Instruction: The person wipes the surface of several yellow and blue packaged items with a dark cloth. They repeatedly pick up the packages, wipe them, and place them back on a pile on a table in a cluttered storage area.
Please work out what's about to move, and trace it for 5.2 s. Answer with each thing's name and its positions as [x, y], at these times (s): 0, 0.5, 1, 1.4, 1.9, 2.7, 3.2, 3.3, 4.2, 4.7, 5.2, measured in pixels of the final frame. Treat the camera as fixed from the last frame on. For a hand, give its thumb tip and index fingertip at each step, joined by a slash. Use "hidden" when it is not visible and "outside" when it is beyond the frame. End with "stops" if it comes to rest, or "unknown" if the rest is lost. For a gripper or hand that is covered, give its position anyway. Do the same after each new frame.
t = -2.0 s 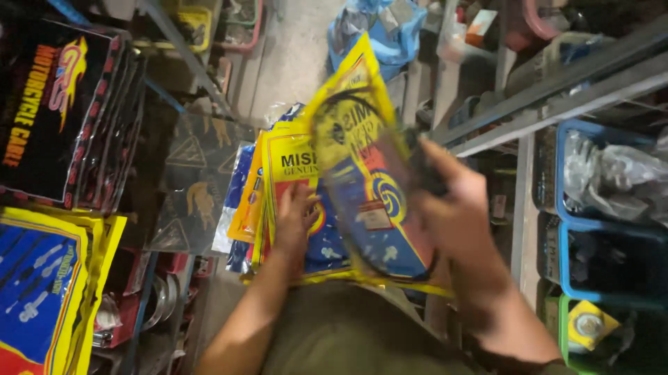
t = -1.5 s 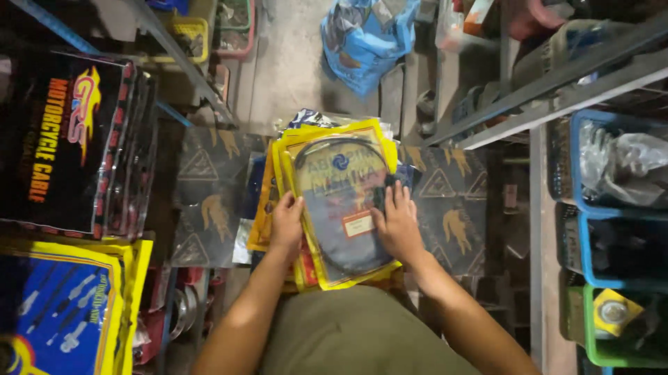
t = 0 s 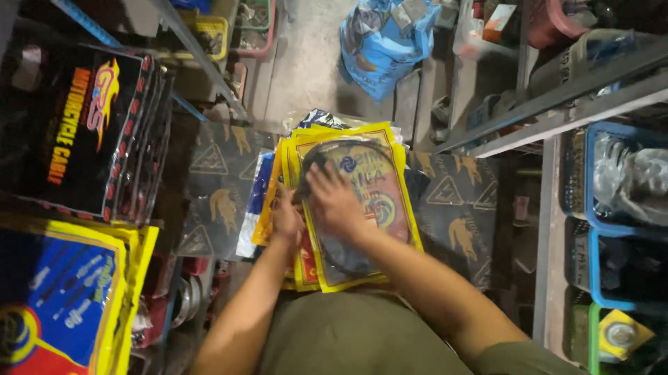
yellow-edged clear cable package: [357, 206] [358, 210] [353, 213] [352, 212] [341, 209] [340, 212] [350, 213] [352, 214] [362, 219] [341, 211] [341, 206]
dark cloth: [315, 175] [370, 229] [351, 166] [285, 163] [379, 151] [382, 215] [313, 169] [297, 180] [388, 157] [280, 175] [361, 215]
left hand: [283, 186]/[298, 191] [307, 198]/[306, 192] [293, 197]/[301, 196] [299, 203]/[300, 197] [298, 196]/[297, 187] [302, 196]/[301, 189] [302, 202]/[298, 194] [304, 203]/[304, 199] [311, 207]/[308, 198] [250, 187]/[296, 181] [268, 177]/[295, 184]
right hand: [314, 200]/[307, 175] [377, 256]/[366, 239] [347, 189]/[345, 167] [289, 185]/[280, 171] [374, 148]/[378, 145] [371, 240]/[377, 215] [316, 190]/[308, 170] [300, 203]/[291, 186] [379, 171]/[383, 151] [278, 207]/[272, 182] [348, 241]/[354, 214]

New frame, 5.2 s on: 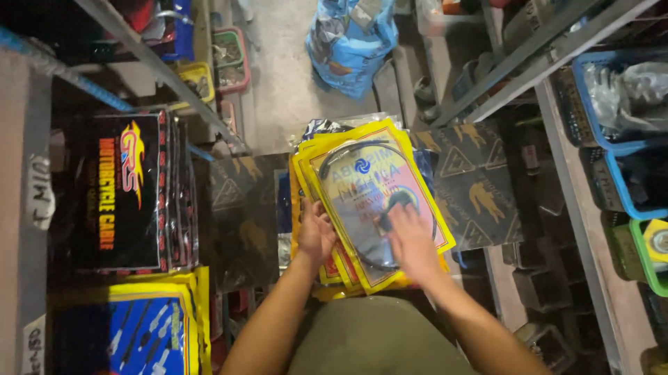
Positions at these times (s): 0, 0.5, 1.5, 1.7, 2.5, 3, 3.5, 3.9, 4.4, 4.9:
yellow-edged clear cable package: [375, 206] [380, 213] [381, 211] [380, 212] [383, 209] [382, 202] [375, 208] [369, 207] [389, 216] [381, 212]
dark cloth: [396, 209] [353, 165] [386, 169] [362, 230] [347, 148] [438, 217] [388, 217] [334, 234] [383, 155] [381, 152]
left hand: [303, 198]/[325, 198] [310, 203]/[331, 201] [328, 217]/[324, 211] [308, 218]/[331, 208] [328, 215]/[325, 211] [341, 202]/[336, 198] [331, 209]/[331, 205] [305, 207]/[323, 205] [319, 217]/[337, 209] [331, 222]/[328, 214]
right hand: [391, 235]/[390, 210] [340, 189]/[340, 166] [388, 191]/[378, 172] [375, 253]/[357, 240] [353, 170]/[343, 150] [434, 235]/[438, 214] [382, 243]/[382, 222] [340, 257]/[328, 236] [388, 179]/[374, 149] [381, 168]/[377, 146]

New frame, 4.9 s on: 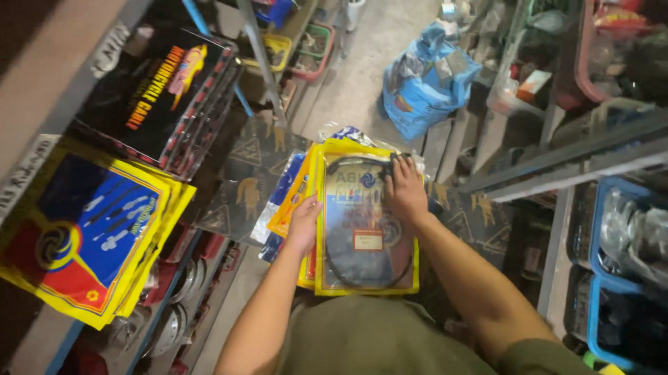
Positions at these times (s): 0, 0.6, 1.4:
dark cloth: [396, 167] [319, 168] [328, 212]
left hand: [319, 204]/[320, 197] [283, 186]/[317, 190] [301, 182]/[325, 191]
right hand: [388, 180]/[395, 159] [312, 189]/[308, 168] [318, 240]/[317, 212]

